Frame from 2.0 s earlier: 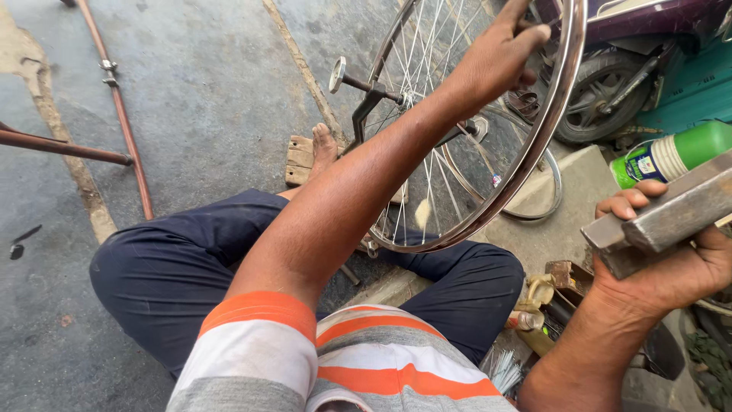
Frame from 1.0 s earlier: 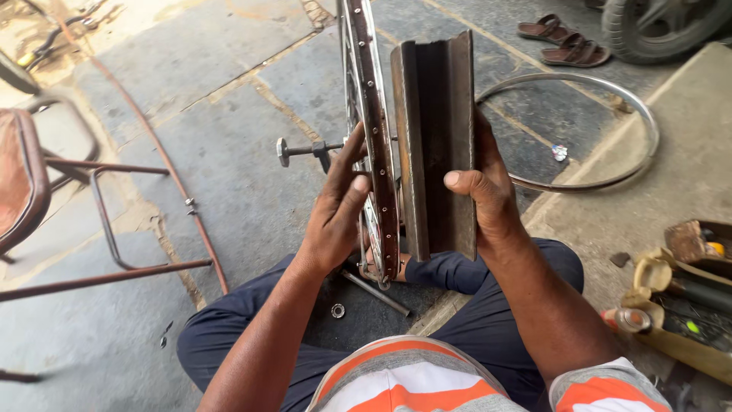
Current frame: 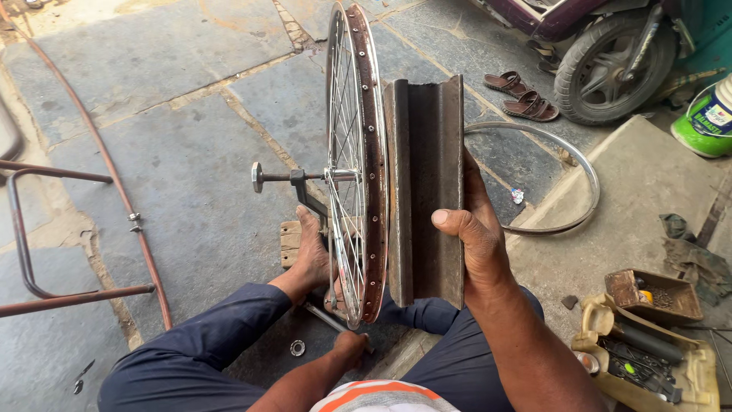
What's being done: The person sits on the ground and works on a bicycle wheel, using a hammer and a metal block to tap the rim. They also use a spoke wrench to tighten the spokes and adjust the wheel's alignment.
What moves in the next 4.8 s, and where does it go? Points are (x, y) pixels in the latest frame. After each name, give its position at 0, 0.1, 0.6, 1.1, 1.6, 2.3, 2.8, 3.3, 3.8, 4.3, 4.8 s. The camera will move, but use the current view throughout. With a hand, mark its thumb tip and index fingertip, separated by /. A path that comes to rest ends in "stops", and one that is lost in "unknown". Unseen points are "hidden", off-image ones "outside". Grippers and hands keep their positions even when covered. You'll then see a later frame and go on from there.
spoked bicycle wheel: (357, 166) (357, 166) (357, 166) (357, 166) (357, 166) (357, 166) (357, 166) (357, 166) (357, 166) (357, 166) (370, 183)
steel rail block: (426, 191) (426, 191) (429, 186) (430, 184) (435, 180) (432, 177) (439, 182) (544, 184) (439, 171) (445, 170) (535, 171)
metal-handled hammer: (332, 323) (332, 322) (327, 315) (312, 331) (255, 326) (305, 231) (224, 247) (276, 246) (307, 224) (283, 228) (333, 230)
left hand: (296, 211)/(345, 222) (296, 209)/(347, 218) (301, 205)/(354, 215) (302, 219)/(343, 220) (278, 359)/(273, 336) (308, 241)/(331, 240) (225, 244)/(255, 241) (289, 243)/(296, 252) (313, 232)/(329, 230) (278, 229)/(296, 225) (358, 233)/(349, 235)
right hand: (444, 222)/(452, 147) (444, 223)/(451, 146) (448, 214)/(451, 142) (450, 215)/(451, 141) (454, 214)/(455, 136) (454, 211)/(456, 134) (457, 217)/(461, 134) (549, 207)/(554, 143) (462, 190)/(451, 125) (466, 195)/(462, 120) (547, 189)/(535, 130)

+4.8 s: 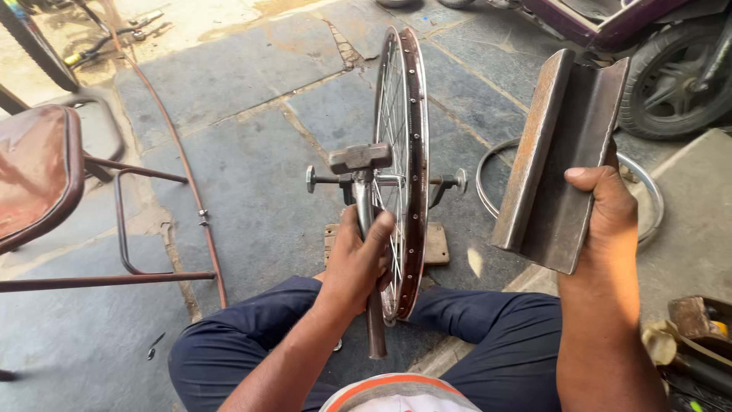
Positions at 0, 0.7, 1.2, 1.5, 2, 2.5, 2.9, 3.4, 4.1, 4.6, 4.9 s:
steel rail block: (559, 159) (460, 174) (460, 176) (456, 181) (545, 187) (457, 172) (459, 173) (516, 168) (469, 177) (466, 179) (482, 174)
metal-handled hammer: (366, 223) (346, 230) (331, 233) (285, 243) (339, 232) (343, 234) (363, 228) (360, 223) (357, 226) (301, 235) (358, 230)
left hand: (388, 217)/(380, 221) (344, 227)/(362, 232) (321, 236)/(342, 235) (266, 232)/(296, 233) (349, 231)/(355, 233) (352, 246)/(359, 244) (353, 237)/(368, 229) (346, 214)/(364, 230) (388, 240)/(372, 230) (299, 226)/(315, 231) (370, 223)/(371, 233)
right hand: (570, 174)/(561, 122) (481, 197)/(479, 136) (479, 205)/(482, 132) (483, 206)/(487, 135) (555, 207)/(561, 155) (482, 186)/(463, 169) (484, 190)/(470, 155) (524, 177)/(516, 132) (488, 197)/(485, 139) (485, 197)/(484, 137) (502, 191)/(504, 134)

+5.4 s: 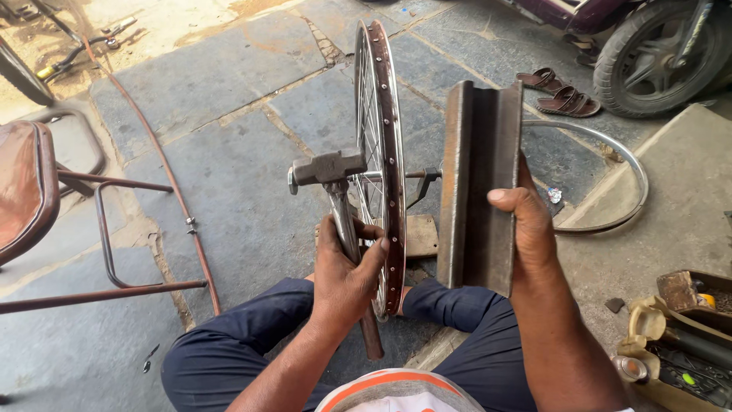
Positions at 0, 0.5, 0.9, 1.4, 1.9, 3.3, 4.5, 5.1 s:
spoked bicycle wheel: (381, 169) (380, 170) (380, 170) (378, 179) (382, 179) (382, 179) (396, 215) (401, 220)
steel rail block: (480, 185) (438, 179) (449, 177) (559, 171) (494, 208) hidden (456, 238) (456, 238)
metal-handled hammer: (344, 229) (336, 229) (230, 247) (333, 222) (326, 291) (367, 339) (376, 340) (376, 340)
left hand: (383, 239)/(362, 226) (343, 229)/(350, 235) (240, 229)/(255, 234) (375, 229)/(351, 225) (358, 300)/(342, 286) (369, 330)/(363, 343) (366, 265)/(369, 261) (372, 271)/(376, 271)
right hand: (497, 197)/(493, 136) (461, 196)/(455, 138) (469, 192)/(467, 134) (567, 184)/(566, 135) (493, 211)/(519, 174) (444, 224)/(443, 224) (380, 314)/(379, 291) (381, 313)/(382, 290)

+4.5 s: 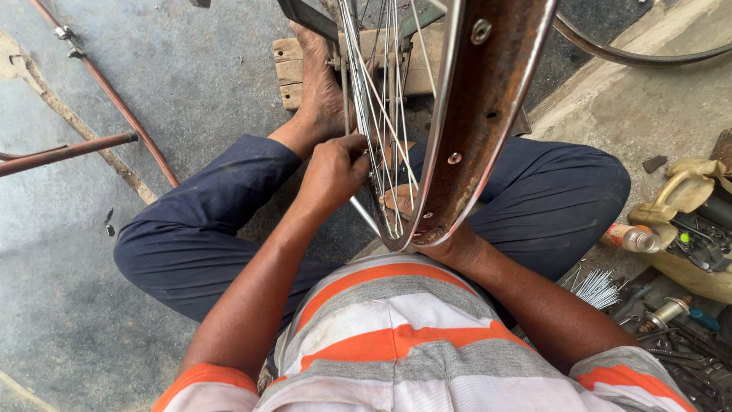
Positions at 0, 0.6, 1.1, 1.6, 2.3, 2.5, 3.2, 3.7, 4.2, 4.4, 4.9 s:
spoked bicycle wheel: (435, 103) (440, 107) (446, 117) (440, 120) (434, 114) (424, 100) (400, 86) (437, 113) (442, 116) (454, 116) (448, 118)
round spoke wrench: hidden hidden (392, 210) (389, 196) (390, 190) (390, 182) hidden hidden (400, 142) (386, 159) (385, 162)
left hand: (368, 157)/(372, 149) (376, 162)/(381, 157) (382, 209)/(411, 199) (397, 191)/(380, 174) (392, 200)/(392, 177) (404, 200)/(395, 175) (382, 219)/(370, 203) (387, 224)/(387, 205) (391, 229)/(390, 210) (398, 236)/(396, 217) (398, 235)/(396, 216)
right hand: (391, 229)/(390, 204) (393, 229)/(394, 202) (415, 261)/(415, 229) (407, 246)/(410, 226) (432, 200)/(431, 194) (403, 192)/(403, 170) (388, 187)/(390, 171) (390, 175)/(389, 165) (400, 147)/(403, 142) (386, 157)/(393, 148) (393, 165)/(393, 149)

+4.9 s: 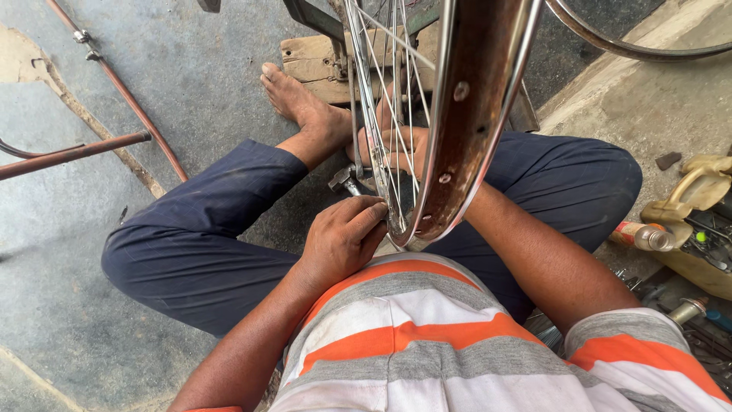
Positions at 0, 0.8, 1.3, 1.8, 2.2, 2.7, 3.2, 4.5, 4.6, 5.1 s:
spoked bicycle wheel: (437, 103) (437, 103) (437, 105) (426, 102) (442, 101) (436, 102) (434, 102) (427, 94) stops
right hand: (384, 156)/(385, 139) (380, 150)/(384, 143) (382, 149)/(387, 137) (381, 161)/(383, 150) (392, 160)/(379, 159) (368, 164)/(387, 154) (381, 157)/(385, 151) (371, 164)/(396, 165) (372, 168)/(391, 162) (378, 154)/(387, 140)

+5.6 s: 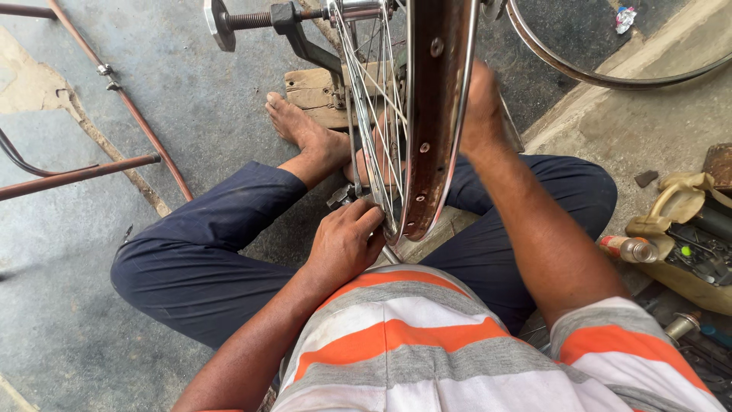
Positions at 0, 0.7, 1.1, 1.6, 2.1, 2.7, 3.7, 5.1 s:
spoked bicycle wheel: (406, 97) (389, 70) (426, 79) (448, 101) (474, 119) (473, 122) (472, 115) (442, 99)
left hand: (385, 233)/(381, 219) (379, 216)/(378, 199) (378, 239)/(374, 221) (399, 227)/(385, 200) (366, 208)/(360, 175) (377, 206)/(376, 185) (385, 223)/(371, 197) (388, 211)/(387, 192)
right hand: (432, 73)/(434, 84) outside outside/(445, 6) (456, 12)/(442, 29) (458, 27)/(446, 41) (448, 38)/(440, 47) (422, 58)/(417, 59) (385, 143)/(384, 133)

